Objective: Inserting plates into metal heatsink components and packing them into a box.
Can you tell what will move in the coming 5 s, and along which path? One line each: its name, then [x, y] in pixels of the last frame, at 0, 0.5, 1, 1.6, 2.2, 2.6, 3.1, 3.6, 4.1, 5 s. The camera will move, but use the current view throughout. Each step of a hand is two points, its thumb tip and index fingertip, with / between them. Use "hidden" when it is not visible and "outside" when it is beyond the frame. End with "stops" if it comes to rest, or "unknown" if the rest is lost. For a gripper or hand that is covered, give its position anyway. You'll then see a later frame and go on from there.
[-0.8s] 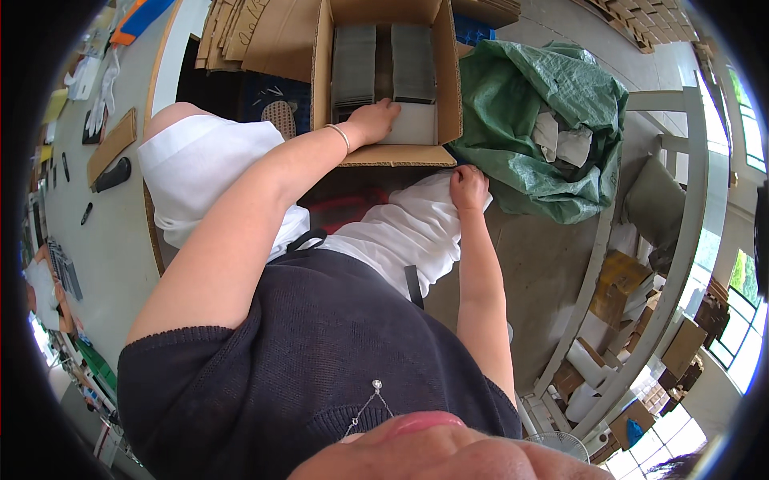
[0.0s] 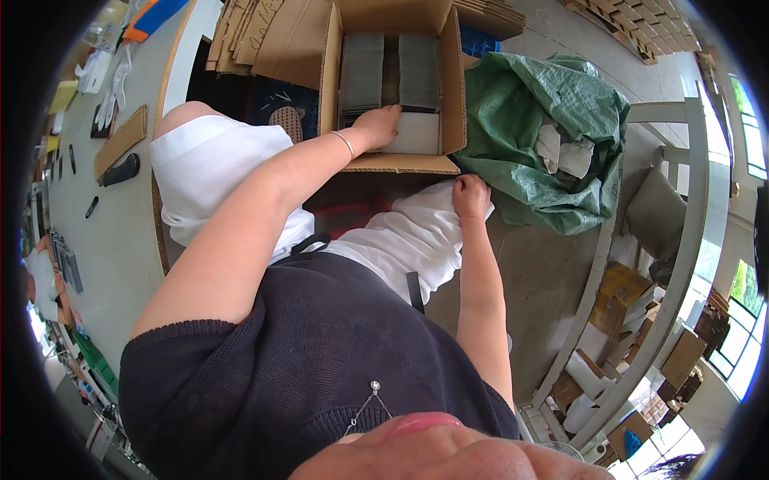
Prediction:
left hand: [392, 133]/[398, 115] [396, 119]/[405, 111] [397, 108]/[407, 107] [400, 109]/[403, 103] [381, 110]/[391, 106] [381, 108]/[389, 106] [381, 111]/[389, 106] [380, 120]/[389, 107] [380, 113]/[391, 107] [344, 79]/[327, 68]
right hand: [460, 181]/[459, 182] [491, 176]/[491, 171] [417, 136]/[418, 116] [421, 135]/[414, 116] [416, 130]/[409, 116] [410, 119]/[407, 115] [400, 128]/[399, 123] [401, 138]/[399, 126] [398, 140]/[397, 135] [468, 195]/[474, 183]

